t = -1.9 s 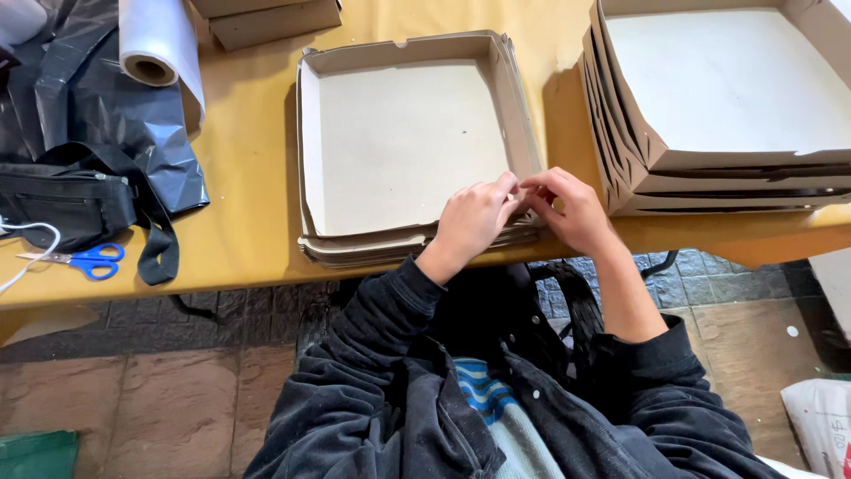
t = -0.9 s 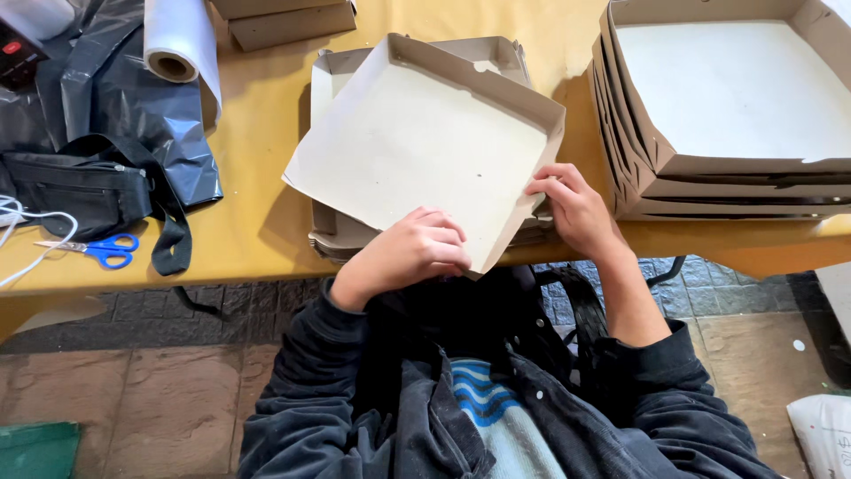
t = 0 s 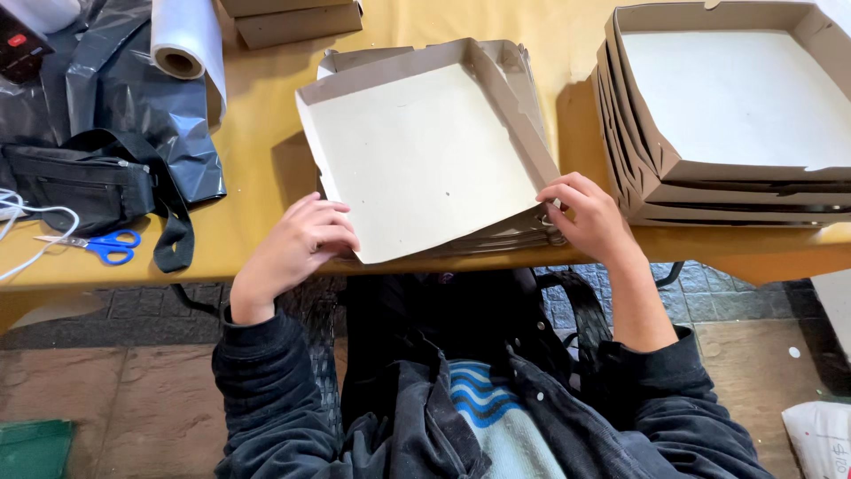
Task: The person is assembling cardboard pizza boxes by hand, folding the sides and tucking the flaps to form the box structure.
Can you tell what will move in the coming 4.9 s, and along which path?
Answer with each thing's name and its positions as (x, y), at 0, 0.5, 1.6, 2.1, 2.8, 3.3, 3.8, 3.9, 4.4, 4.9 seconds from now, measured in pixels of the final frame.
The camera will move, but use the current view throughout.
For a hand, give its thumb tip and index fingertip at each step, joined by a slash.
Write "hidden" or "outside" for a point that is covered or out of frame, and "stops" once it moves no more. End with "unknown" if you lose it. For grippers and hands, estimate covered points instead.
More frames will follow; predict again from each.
left hand: (351, 254)/(354, 251) (342, 212)/(354, 219) (521, 204)/(520, 198) (521, 202)/(520, 192) (371, 225)/(356, 201) (369, 227)/(354, 192) stops
right hand: (546, 204)/(539, 199) (535, 216)/(533, 206) (528, 209)/(526, 197) (539, 197)/(535, 185) (547, 202)/(542, 189) (536, 228)/(538, 183) (536, 224)/(538, 179) (532, 228)/(539, 181) stops

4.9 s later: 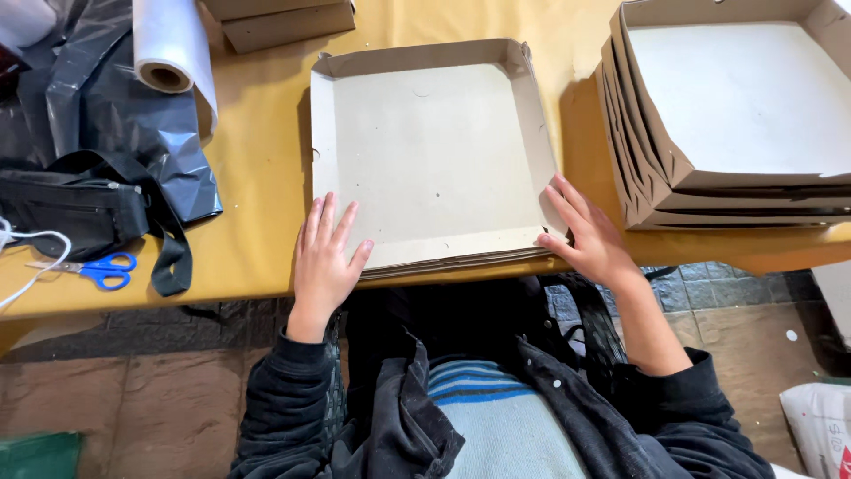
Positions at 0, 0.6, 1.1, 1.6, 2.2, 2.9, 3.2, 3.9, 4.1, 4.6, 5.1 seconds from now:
brown cardboard pizza box tray: (751, 92) (751, 92) (785, 107) (821, 91) (504, 93) (438, 148) (437, 148) (436, 147) (435, 146) stops
left hand: (370, 241)/(355, 205) (430, 241)/(426, 212) (506, 263)/(516, 237) (486, 247)/(494, 221) (367, 212)/(320, 155) (360, 251)/(360, 250) (354, 246)/(365, 244) (356, 226)/(372, 227) (359, 224)/(372, 224) (415, 229)/(414, 218) (529, 228)/(532, 208)
right hand: (539, 239)/(545, 190) (647, 196)/(658, 184) (671, 178)/(704, 163) (713, 204)/(728, 204) (600, 222)/(609, 212) (558, 214)/(558, 208) (554, 214)/(558, 211) (550, 212)/(566, 199) (549, 212)/(563, 202) (547, 209)/(554, 199) (536, 211)/(550, 199)

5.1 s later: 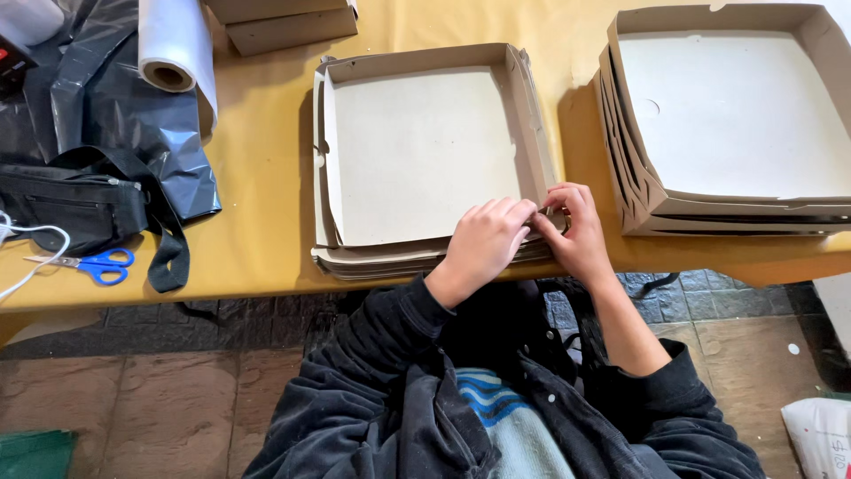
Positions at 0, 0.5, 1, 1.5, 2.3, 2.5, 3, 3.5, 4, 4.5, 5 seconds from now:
brown cardboard pizza box tray: (428, 149) (428, 150) (428, 149) (429, 148) (419, 174) (416, 192) (418, 209) (440, 159) (426, 154) stops
left hand: (526, 233)/(530, 213) (530, 217)/(534, 202) (529, 212)/(532, 204) (534, 218)/(536, 207) (502, 273)/(504, 271) (497, 307)/(504, 304) (481, 332)/(494, 328) (365, 249)/(369, 243) (322, 220)/(330, 229) (463, 234)/(465, 226) (523, 224)/(523, 213)
right hand: (534, 216)/(548, 205) (538, 214)/(545, 192) (538, 212)/(548, 188) (544, 210)/(544, 192) (542, 222)/(529, 220) (555, 221)/(530, 217) (538, 221)/(533, 221) (518, 227)/(515, 221) (542, 210)/(541, 206) (536, 211)/(537, 205) (535, 213)/(540, 202)

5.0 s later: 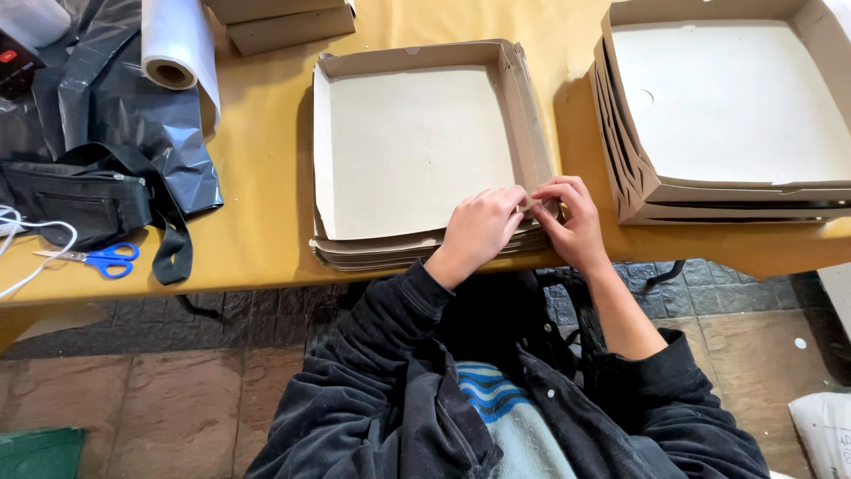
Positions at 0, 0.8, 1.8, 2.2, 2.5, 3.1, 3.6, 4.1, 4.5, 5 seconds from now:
brown cardboard pizza box tray: (422, 145) (423, 142) (424, 154) (427, 175) (430, 186) (433, 145) (422, 146) (423, 142) stops
left hand: (520, 216)/(520, 206) (521, 209)/(528, 197) (522, 240)/(508, 238) (500, 291)/(497, 289) (452, 305)/(458, 306) (350, 231)/(352, 231) (385, 211)/(397, 211) (521, 217)/(521, 207) (521, 204)/(526, 202) (510, 204)/(514, 196)
right hand: (531, 205)/(536, 194) (535, 199)/(538, 186) (564, 199)/(546, 196) (551, 205)/(542, 191) (561, 197)/(560, 191) (547, 204)/(542, 200) (522, 214)/(520, 208) (529, 204)/(531, 191) (530, 203)/(533, 184) (545, 197)/(546, 175)

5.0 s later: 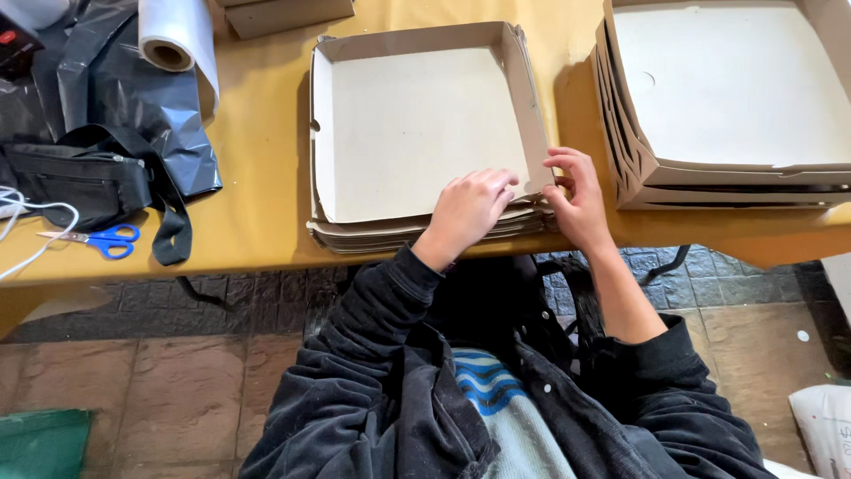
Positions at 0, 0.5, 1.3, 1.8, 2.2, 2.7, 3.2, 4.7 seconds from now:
brown cardboard pizza box tray: (737, 81) (737, 81) (737, 81) (737, 81) (755, 80) (756, 79) (769, 61) (420, 130)
left hand: (509, 192)/(514, 183) (390, 182)/(386, 168) (384, 206)/(362, 175) (393, 205)/(376, 180) (435, 215)/(432, 195) (436, 216)/(433, 197) (435, 215)/(432, 195) (516, 218)/(519, 202)
right hand: (545, 185)/(546, 162) (530, 171)/(518, 157) (494, 208)/(502, 170) (592, 169)/(593, 154) (658, 146)/(659, 146) (655, 130)/(659, 142) (686, 98)/(687, 110) (535, 189)/(534, 179)

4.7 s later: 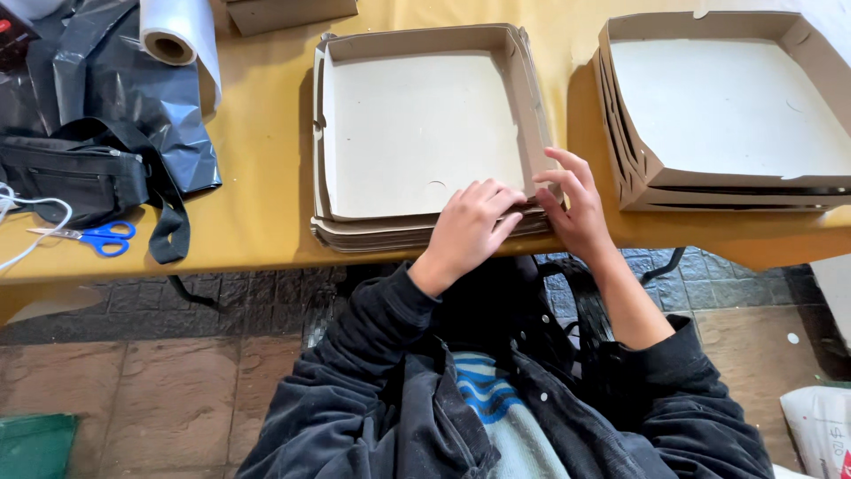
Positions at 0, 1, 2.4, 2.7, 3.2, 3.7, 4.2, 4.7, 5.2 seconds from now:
brown cardboard pizza box tray: (425, 128) (430, 124) (438, 147) (432, 146) (433, 132) (431, 129) (435, 127) stops
left hand: (519, 217)/(522, 201) (531, 187)/(528, 178) (491, 263)/(487, 256) (410, 261)/(409, 259) (341, 217)/(344, 214) (317, 204)/(332, 211) (473, 208)/(478, 194) (531, 192)/(537, 180) (531, 200)/(530, 189)
right hand: (539, 188)/(537, 178) (543, 182)/(541, 169) (556, 174)/(558, 166) (551, 180)/(552, 177) (536, 201)/(533, 194) (539, 196)/(537, 185) (539, 190)/(549, 169) (535, 192)/(547, 169) (562, 178)/(563, 166)

